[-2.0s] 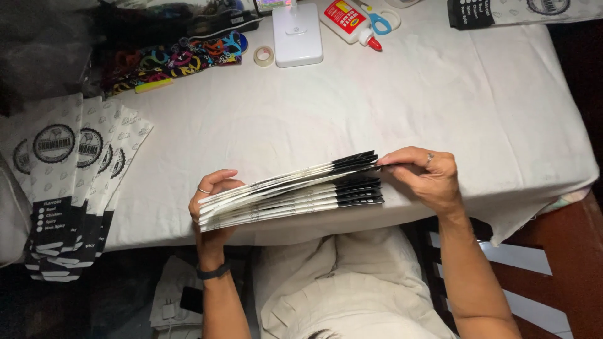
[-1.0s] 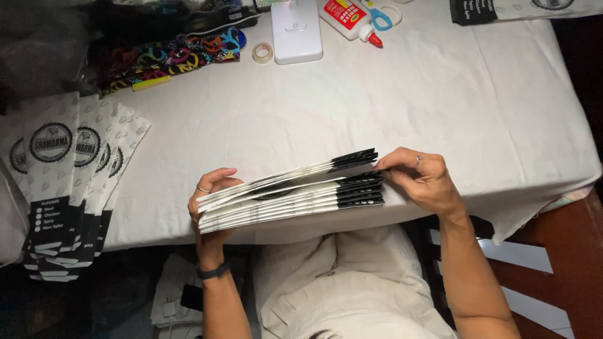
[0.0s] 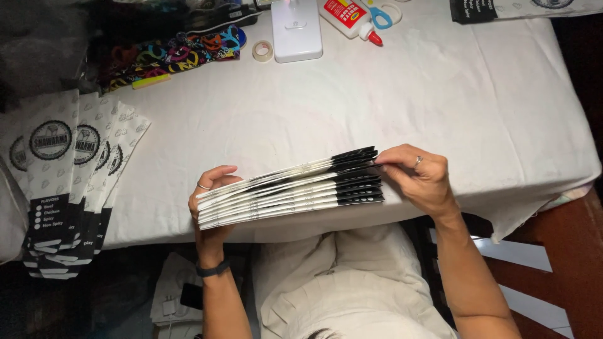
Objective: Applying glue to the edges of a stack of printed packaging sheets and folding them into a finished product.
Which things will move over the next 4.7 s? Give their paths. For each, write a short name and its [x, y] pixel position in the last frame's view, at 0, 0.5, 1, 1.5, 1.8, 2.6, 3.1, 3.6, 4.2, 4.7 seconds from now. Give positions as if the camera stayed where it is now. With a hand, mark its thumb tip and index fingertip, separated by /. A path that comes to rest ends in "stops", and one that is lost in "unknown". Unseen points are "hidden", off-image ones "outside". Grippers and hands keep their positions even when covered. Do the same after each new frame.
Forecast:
right hand: [381, 162]/[374, 162] [381, 198]/[380, 164] [365, 185]/[373, 136] [362, 182]/[364, 158] [372, 198]/[382, 150] [378, 172]/[380, 170] [384, 170]/[384, 166] [383, 160]/[378, 155] [382, 157]/[376, 158] [379, 157]/[383, 158]

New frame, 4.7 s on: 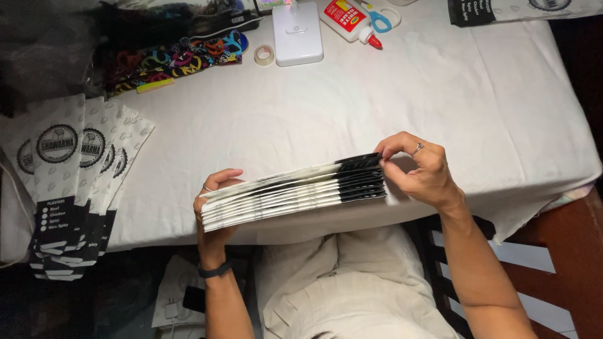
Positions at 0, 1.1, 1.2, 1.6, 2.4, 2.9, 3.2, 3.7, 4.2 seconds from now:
left hand: [255, 197]/[241, 176] [253, 195]/[236, 171] [251, 195]/[236, 172] [240, 188]/[238, 171] [253, 196]/[239, 172] [252, 195]/[240, 172] [250, 193]/[237, 171] [256, 195]/[240, 172] [256, 195]/[239, 172]
right hand: [379, 158]/[383, 159] [369, 164]/[368, 159] [368, 162]/[370, 158] [389, 167]/[384, 154] [388, 165]/[379, 157] [380, 166]/[372, 161] [380, 165]/[374, 161] [381, 165]/[370, 162] [385, 160]/[371, 156]

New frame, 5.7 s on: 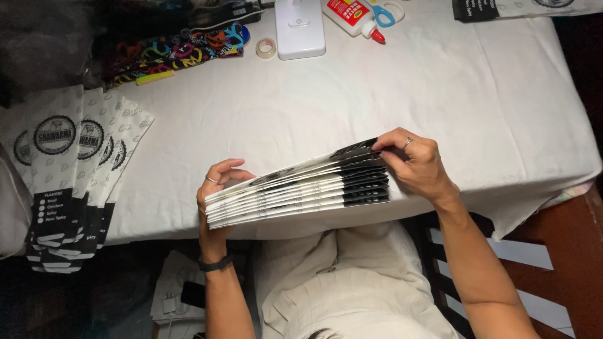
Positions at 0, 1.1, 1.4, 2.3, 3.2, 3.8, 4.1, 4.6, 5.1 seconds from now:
right hand: [380, 151]/[373, 149] [380, 153]/[372, 153] [378, 155]/[370, 150] [380, 150]/[377, 145] [384, 160]/[371, 155] [384, 206]/[371, 161] [375, 201]/[371, 165] [375, 191]/[376, 163] [380, 200]/[389, 186]

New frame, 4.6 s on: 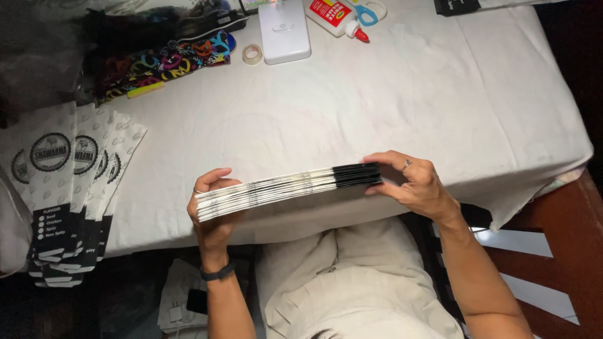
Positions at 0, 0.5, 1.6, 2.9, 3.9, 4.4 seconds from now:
right hand: [366, 188]/[364, 160] [371, 197]/[378, 182] [369, 179]/[365, 162] [384, 180]/[383, 179] [393, 194]/[393, 186] [409, 177]/[407, 175]

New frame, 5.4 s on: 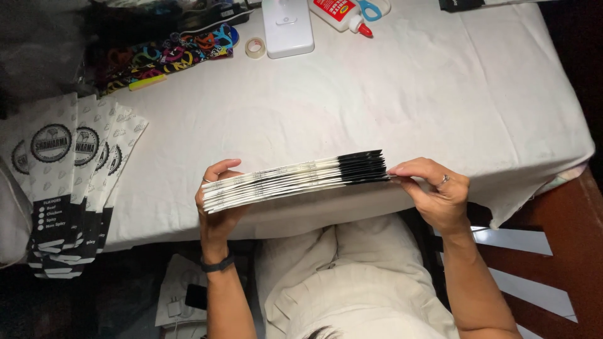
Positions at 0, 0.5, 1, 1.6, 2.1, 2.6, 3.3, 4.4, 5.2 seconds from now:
stack of printed shawarma paper wrappers: [295, 178] [294, 179] [295, 176] [295, 179] [294, 176] [295, 176] [298, 185] [322, 216] [339, 262]
left hand: [259, 192]/[238, 165] [258, 191]/[238, 165] [259, 192]/[239, 165] [257, 191]/[239, 165] [257, 191]/[238, 164] [259, 191]/[239, 166] [266, 201]/[241, 171] [252, 232]/[224, 191] [379, 235]/[373, 228]
right hand: [390, 173]/[392, 173] [388, 174]/[389, 173] [391, 174]/[391, 175] [383, 172]/[386, 168] [381, 183]/[389, 175] [378, 180]/[387, 169] [375, 176]/[376, 167] [418, 205]/[428, 189] [380, 233]/[375, 227]

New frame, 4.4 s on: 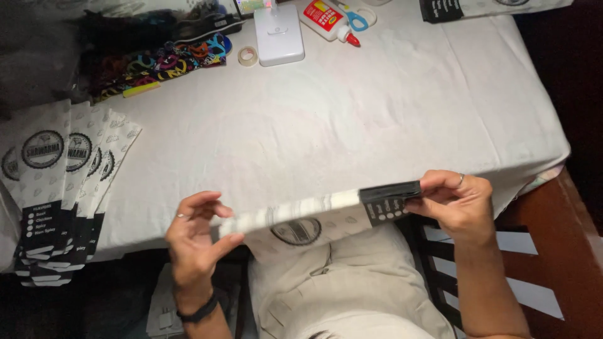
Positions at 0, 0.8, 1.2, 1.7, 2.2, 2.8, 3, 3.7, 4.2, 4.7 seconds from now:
stack of printed shawarma paper wrappers: [314, 217] [330, 262] [334, 283] [341, 289] [356, 269] [346, 244] [347, 232] [309, 177] [313, 174] [307, 179]
left hand: [244, 234]/[217, 194] [369, 235]/[363, 227] [366, 249]/[366, 244] [374, 253]/[371, 251] [359, 224]/[358, 226] [355, 224]/[348, 222] [344, 246]/[338, 219] [274, 189]/[244, 161] [272, 186]/[250, 165] [270, 183]/[253, 169]
right hand: [407, 205]/[415, 190] [370, 233]/[365, 227] [369, 255]/[378, 259] [366, 262]/[367, 262] [363, 225]/[363, 234] [353, 231]/[345, 216] [385, 210]/[389, 196] [346, 190]/[349, 150] [360, 176]/[380, 127] [376, 175]/[377, 170]

